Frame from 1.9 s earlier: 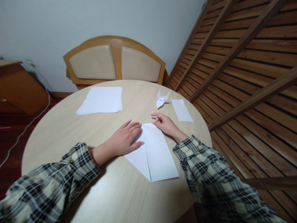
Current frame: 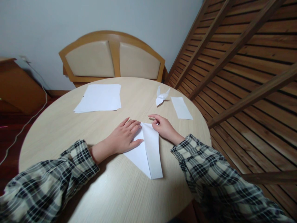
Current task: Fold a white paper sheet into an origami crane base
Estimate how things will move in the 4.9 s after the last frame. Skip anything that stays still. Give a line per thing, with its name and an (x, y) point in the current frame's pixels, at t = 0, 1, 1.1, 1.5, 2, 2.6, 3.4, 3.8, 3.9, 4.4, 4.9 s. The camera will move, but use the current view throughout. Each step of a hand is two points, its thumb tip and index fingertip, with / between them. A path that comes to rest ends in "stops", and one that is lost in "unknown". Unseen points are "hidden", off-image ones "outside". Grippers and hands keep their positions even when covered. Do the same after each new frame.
partly folded white paper sheet: (146, 151) (145, 150) (145, 150) (143, 150) (143, 150) (146, 148) (150, 142) (150, 142) (150, 142) (151, 140) (148, 142)
left hand: (143, 141)/(142, 129) (143, 141)/(142, 128) (143, 141)/(142, 128) (143, 140)/(141, 128) (142, 140)/(141, 128) (136, 123)/(137, 119) (135, 118)/(135, 123) (136, 117)/(133, 123) (136, 117)/(132, 123) (138, 115)/(137, 122) (139, 117)/(139, 119)
right hand: (153, 124)/(148, 117) (152, 125)/(146, 120) (152, 126)/(147, 120) (152, 127)/(147, 121) (151, 127)/(146, 122) (151, 116)/(150, 110) (149, 107)/(147, 104) (151, 108)/(148, 104) (150, 108)/(148, 104) (153, 107)/(151, 104) (153, 108)/(152, 104)

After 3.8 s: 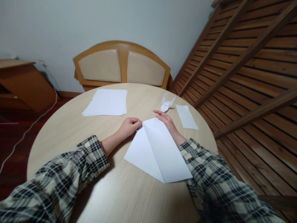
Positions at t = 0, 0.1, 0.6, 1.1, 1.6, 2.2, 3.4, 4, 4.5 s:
partly folded white paper sheet: (155, 151) (154, 151) (155, 148) (152, 150) (156, 146) (151, 161) (161, 164) (164, 163) (164, 164)
left hand: (141, 123)/(138, 129) (141, 123)/(137, 129) (144, 122)/(142, 129) (145, 124)/(144, 125) (144, 122)/(144, 125) (140, 113)/(146, 126) (144, 132)/(144, 134) (142, 134)/(142, 136) (140, 126)/(141, 128)
right hand: (156, 116)/(154, 112) (156, 116)/(154, 112) (159, 115)/(157, 111) (158, 116)/(157, 112) (148, 123)/(147, 128) (145, 129)/(152, 136) (146, 134)/(154, 138) (145, 136)/(152, 140) (146, 137)/(151, 141)

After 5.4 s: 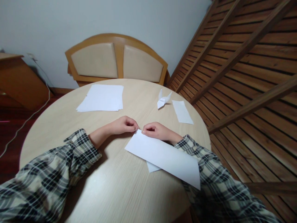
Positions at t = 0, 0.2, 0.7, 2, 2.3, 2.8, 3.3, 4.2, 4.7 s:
partly folded white paper sheet: (162, 157) (164, 158) (163, 158) (158, 149) (149, 146) (150, 147) (156, 159) (154, 159) (153, 160)
left hand: (137, 131)/(136, 133) (132, 121)/(133, 125) (141, 129)/(141, 132) (142, 130)/(138, 134) (138, 122)/(135, 127) (140, 126)/(137, 129) (146, 132)/(138, 135) stops
right hand: (142, 133)/(146, 137) (143, 133)/(148, 136) (143, 132)/(149, 136) (144, 126)/(146, 131) (144, 129)/(151, 133) (143, 129)/(146, 133) stops

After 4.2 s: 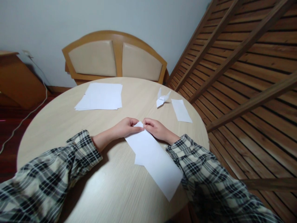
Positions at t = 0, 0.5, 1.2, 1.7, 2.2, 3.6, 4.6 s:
partly folded white paper sheet: (153, 157) (151, 158) (152, 158) (152, 159) (152, 159) (151, 150) (137, 132)
left hand: (144, 131)/(139, 132) (143, 131)/(138, 133) (145, 131)/(139, 134) (145, 132)/(139, 133) (145, 132)/(141, 134) (142, 123)/(138, 127) (129, 111)/(124, 115)

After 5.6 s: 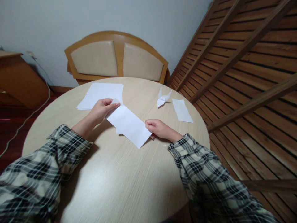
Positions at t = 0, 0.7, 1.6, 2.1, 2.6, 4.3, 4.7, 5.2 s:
partly folded white paper sheet: (129, 125) (125, 121) (137, 140) (149, 153) (148, 152) (126, 121) (129, 117) (146, 145)
left hand: (122, 106)/(118, 109) (115, 104)/(113, 106) (132, 116)/(129, 119) (143, 125)/(139, 128) (142, 121)/(136, 127) unknown
right hand: (145, 128)/(149, 132) (147, 125)/(151, 129) (148, 121)/(145, 124) (143, 124)/(145, 130) (143, 124)/(146, 128) (148, 124)/(151, 129) (154, 117)/(156, 122) (145, 122)/(145, 126)

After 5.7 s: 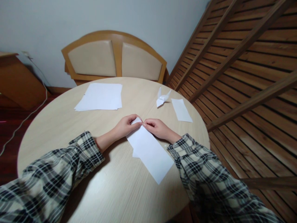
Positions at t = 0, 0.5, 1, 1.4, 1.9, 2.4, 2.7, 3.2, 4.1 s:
partly folded white paper sheet: (149, 149) (150, 152) (147, 147) (146, 139) (149, 140) (151, 147) (145, 152) stops
left hand: (142, 124)/(140, 125) (140, 124)/(138, 127) (129, 112)/(130, 116) (135, 122)/(136, 120) (142, 121)/(140, 125) (143, 128)/(139, 132) (139, 129)/(132, 129) (138, 130)/(139, 127) (136, 131)/(138, 127)
right hand: (143, 125)/(145, 130) (143, 128)/(148, 132) (144, 126)/(148, 131) (147, 119)/(151, 125) (143, 124)/(141, 127) unknown

